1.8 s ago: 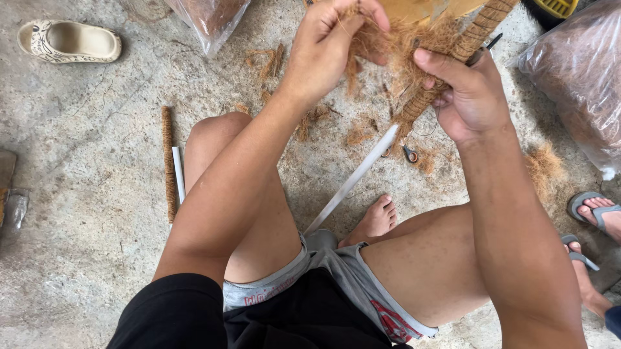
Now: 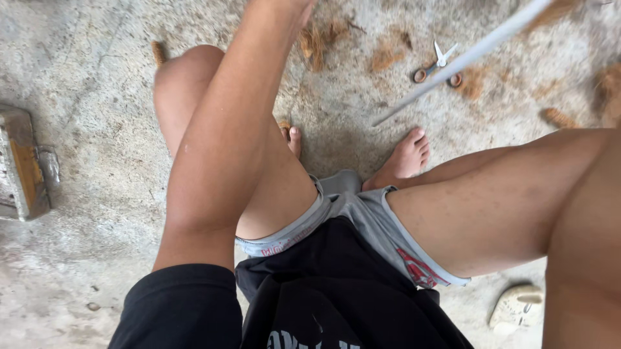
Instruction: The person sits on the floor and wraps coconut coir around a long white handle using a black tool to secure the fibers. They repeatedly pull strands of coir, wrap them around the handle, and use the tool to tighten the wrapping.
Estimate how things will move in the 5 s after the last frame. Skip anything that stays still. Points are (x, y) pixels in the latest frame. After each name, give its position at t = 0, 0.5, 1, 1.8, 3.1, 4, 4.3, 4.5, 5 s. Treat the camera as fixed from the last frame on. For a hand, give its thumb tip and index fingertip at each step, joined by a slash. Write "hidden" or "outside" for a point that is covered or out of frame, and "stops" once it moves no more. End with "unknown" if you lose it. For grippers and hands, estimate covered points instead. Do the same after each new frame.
long white pole wrapped in coir: (514, 24) hidden hidden outside outside outside outside outside outside
small coir tuft: (388, 52) (423, 32) (433, 19) hidden hidden hidden hidden hidden hidden

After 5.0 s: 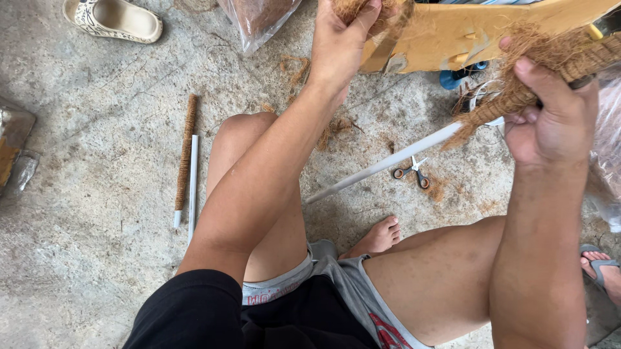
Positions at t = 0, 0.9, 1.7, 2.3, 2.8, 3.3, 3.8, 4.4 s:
long white pole wrapped in coir: (490, 109) (448, 104) (453, 117) (436, 116) (457, 123) (472, 123) (463, 124) (436, 96)
bunch of loose coir fibers: (369, 12) (442, 44) (422, 94) (436, 63) (451, 67) (473, 75) (464, 77) (431, 51)
spool of black thread: (580, 82) (506, 81) (481, 112) (492, 85) (530, 86) (548, 86) (542, 91) (491, 77)
left hand: (379, 1)/outside (415, 32)/(426, 34) (442, 83)/(464, 68) (440, 53)/(457, 45) (449, 55)/(455, 42) (444, 75)/(457, 59) (438, 66)/(449, 64) (416, 45)/(420, 37)
right hand: (512, 71)/(526, 44) (445, 74)/(465, 34) (423, 126)/(438, 82) (430, 89)/(442, 53) (472, 90)/(484, 49) (491, 86)/(502, 56) (476, 89)/(496, 57) (443, 61)/(451, 47)

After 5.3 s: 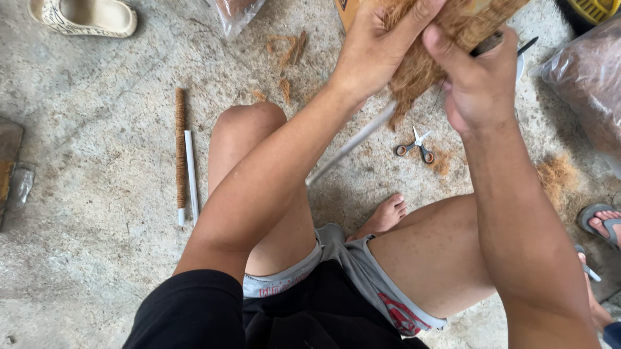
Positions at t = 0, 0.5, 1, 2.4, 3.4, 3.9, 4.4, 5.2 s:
long white pole wrapped in coir: (419, 76) (440, 73) (429, 73) (427, 81) (430, 60) (441, 67) (436, 78) (438, 81)
bunch of loose coir fibers: (412, 29) (411, 35) (434, 36) (396, 9) (447, 1) (434, 32) (434, 32) (436, 47)
spool of black thread: (488, 43) (518, 33) (496, 44) (469, 62) (504, 24) (513, 23) (499, 31) (502, 30)
left hand: (436, 6)/(444, 5) (418, 10)/(422, 15) (421, 20)/(431, 28) outside (421, 6)/outside (417, 15)/outside (427, 18)/(438, 20) (442, 13)/(438, 11)
right hand: (433, 39)/(437, 12) (457, 25)/(464, 28) (427, 43)/(438, 14) (415, 49)/(422, 32) (431, 16)/outside (444, 24)/outside (426, 40)/(437, 7) (432, 46)/(443, 21)

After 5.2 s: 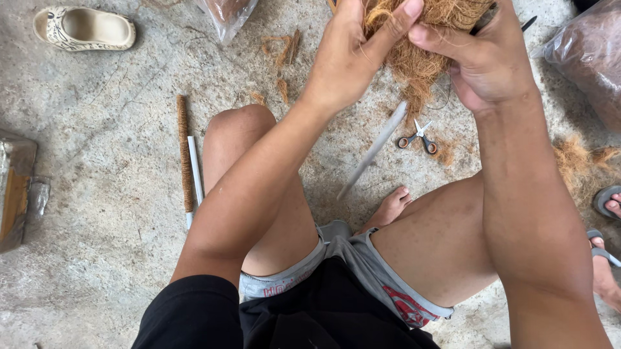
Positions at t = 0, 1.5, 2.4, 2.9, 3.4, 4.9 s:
long white pole wrapped in coir: (425, 73) (427, 72) (435, 66) (442, 62) (435, 65) (434, 68)
bunch of loose coir fibers: (419, 39) (427, 53) (409, 31) (419, 32) (428, 14) (428, 24)
spool of black thread: (485, 16) (506, 21) (483, 23) (516, 11) (498, 15) (489, 17)
left hand: (420, 4)/(418, 3) (418, 20)/(431, 4) (413, 28)/(423, 1) (404, 20)/(423, 1) (410, 32)/outside (410, 19)/outside
right hand: (415, 38)/(425, 11) (431, 31)/(446, 4) (401, 45)/(430, 12) (429, 22)/outside (419, 29)/outside (414, 33)/(430, 1)

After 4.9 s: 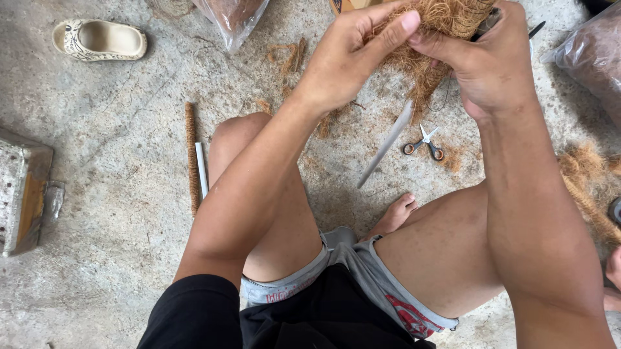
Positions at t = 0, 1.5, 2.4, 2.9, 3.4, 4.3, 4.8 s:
long white pole wrapped in coir: (434, 73) (443, 61) (430, 74) (418, 75) (428, 72) (427, 65) (436, 64)
bunch of loose coir fibers: (427, 29) (404, 54) (393, 16) (340, 4) (380, 6) (391, 18) (401, 36)
spool of black thread: (488, 21) (495, 34) (470, 41) (448, 51) (496, 35) (466, 36) (498, 26)
left hand: (409, 25)/(428, 4) (407, 20)/(424, 7) outside outside outside (405, 24)/(412, 5) (404, 33)/(416, 22)
right hand: (413, 39)/(428, 6) (421, 36)/(435, 4) (396, 59)/(407, 50) (383, 71)/(392, 64) (417, 35)/(426, 32) (393, 49)/outside (422, 22)/(432, 6)

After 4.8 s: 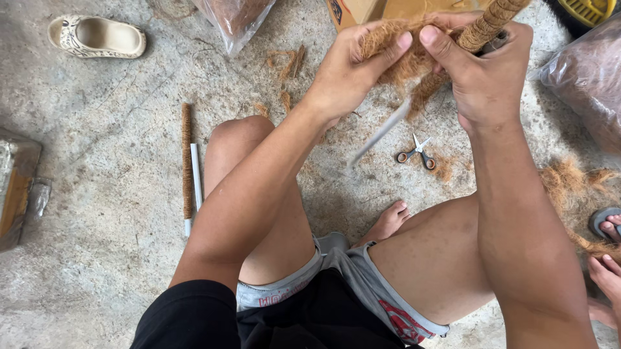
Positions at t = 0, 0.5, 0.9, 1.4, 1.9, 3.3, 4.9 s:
long white pole wrapped in coir: (437, 76) (432, 77) (435, 83) (436, 86) (434, 88) (441, 92) (445, 66)
bunch of loose coir fibers: (403, 48) (397, 39) (397, 53) (408, 47) (409, 44) (391, 35) (418, 71)
spool of black thread: (495, 43) (476, 43) (483, 41) (481, 44) (476, 42) (498, 45) hidden
left hand: (406, 45)/(417, 36) (404, 36)/outside (395, 40)/(407, 49) (398, 49)/(412, 37) (396, 39)/(408, 40) (400, 37)/(410, 21) (413, 82)/(440, 50)
right hand: (425, 36)/(433, 22) (404, 42)/(413, 33) (411, 50)/(419, 40) (411, 52)/(420, 33) (410, 61)/(421, 37) (446, 44)/(445, 36) outside/(475, 17)

